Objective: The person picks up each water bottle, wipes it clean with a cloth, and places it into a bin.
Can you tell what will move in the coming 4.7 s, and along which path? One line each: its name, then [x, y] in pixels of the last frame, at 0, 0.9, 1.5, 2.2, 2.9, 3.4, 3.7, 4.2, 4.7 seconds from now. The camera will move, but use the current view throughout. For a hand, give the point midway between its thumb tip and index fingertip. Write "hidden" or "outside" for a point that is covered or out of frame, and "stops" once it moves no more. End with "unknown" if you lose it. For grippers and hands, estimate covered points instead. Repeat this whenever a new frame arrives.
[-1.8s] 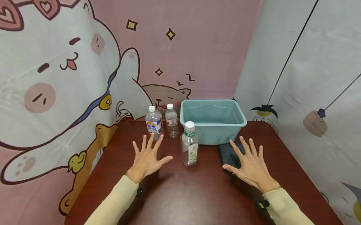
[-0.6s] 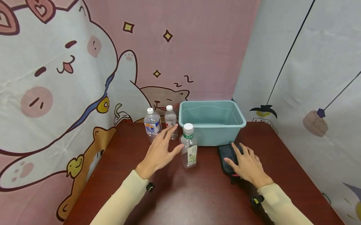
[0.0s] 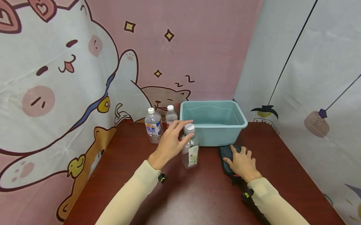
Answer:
dark gray cloth with pink underside: [230, 159] [230, 156] [217, 150] [203, 145] [201, 149] [202, 159] [204, 167] [204, 169] [201, 155]
right hand: [232, 152] [235, 151] [221, 144] [204, 135] [199, 137] [203, 148] [202, 154] [203, 154] [202, 141]

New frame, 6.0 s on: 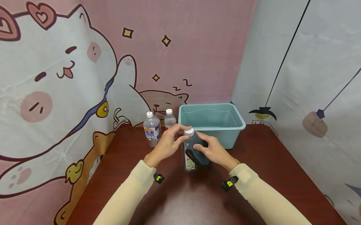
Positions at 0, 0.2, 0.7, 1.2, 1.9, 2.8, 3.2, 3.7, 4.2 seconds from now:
dark gray cloth with pink underside: [197, 151] [199, 152] [202, 162] [208, 171] [206, 162] [202, 146] [202, 145] [204, 152] [207, 161]
right hand: [196, 139] [198, 141] [200, 153] [201, 164] [203, 152] [199, 134] [198, 135] [199, 141] [203, 154]

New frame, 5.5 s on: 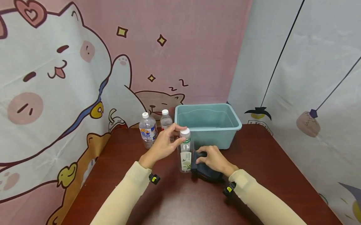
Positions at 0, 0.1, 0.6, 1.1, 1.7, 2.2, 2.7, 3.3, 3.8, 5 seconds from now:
dark gray cloth with pink underside: [205, 167] [206, 166] [202, 152] [199, 148] [201, 148] [205, 145] [206, 146] [203, 147] [201, 152] [205, 170]
right hand: [199, 158] [199, 155] [197, 142] [194, 137] [197, 137] [204, 136] [206, 136] [198, 135] [196, 142] [199, 157]

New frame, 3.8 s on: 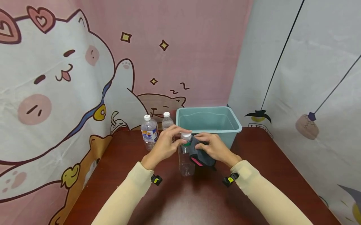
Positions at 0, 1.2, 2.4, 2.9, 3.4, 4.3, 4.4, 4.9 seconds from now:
dark gray cloth with pink underside: [201, 154] [205, 172] [197, 151] [198, 155] [200, 157] [206, 176] [206, 175] [201, 159]
right hand: [196, 143] [200, 159] [194, 139] [195, 143] [198, 147] [199, 164] [199, 162] [198, 145]

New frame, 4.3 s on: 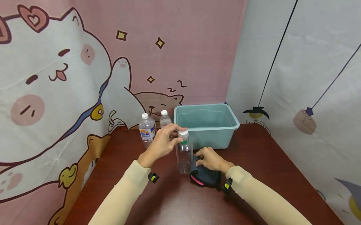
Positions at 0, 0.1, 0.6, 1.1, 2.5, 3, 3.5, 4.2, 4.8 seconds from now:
dark gray cloth with pink underside: [204, 173] [204, 172] [199, 156] [194, 152] [205, 172] [205, 173] [202, 167] [196, 152] [194, 151]
right hand: [198, 162] [198, 160] [196, 142] [192, 139] [197, 162] [197, 161] [197, 153] [193, 139] [192, 138]

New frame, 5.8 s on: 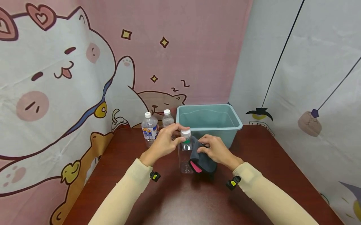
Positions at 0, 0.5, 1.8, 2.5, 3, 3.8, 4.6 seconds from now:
dark gray cloth with pink underside: [201, 158] [206, 171] [203, 162] [198, 152] [199, 152] [209, 146] [205, 144]
right hand: [200, 148] [200, 158] [199, 149] [194, 139] [196, 139] [210, 135] [206, 133]

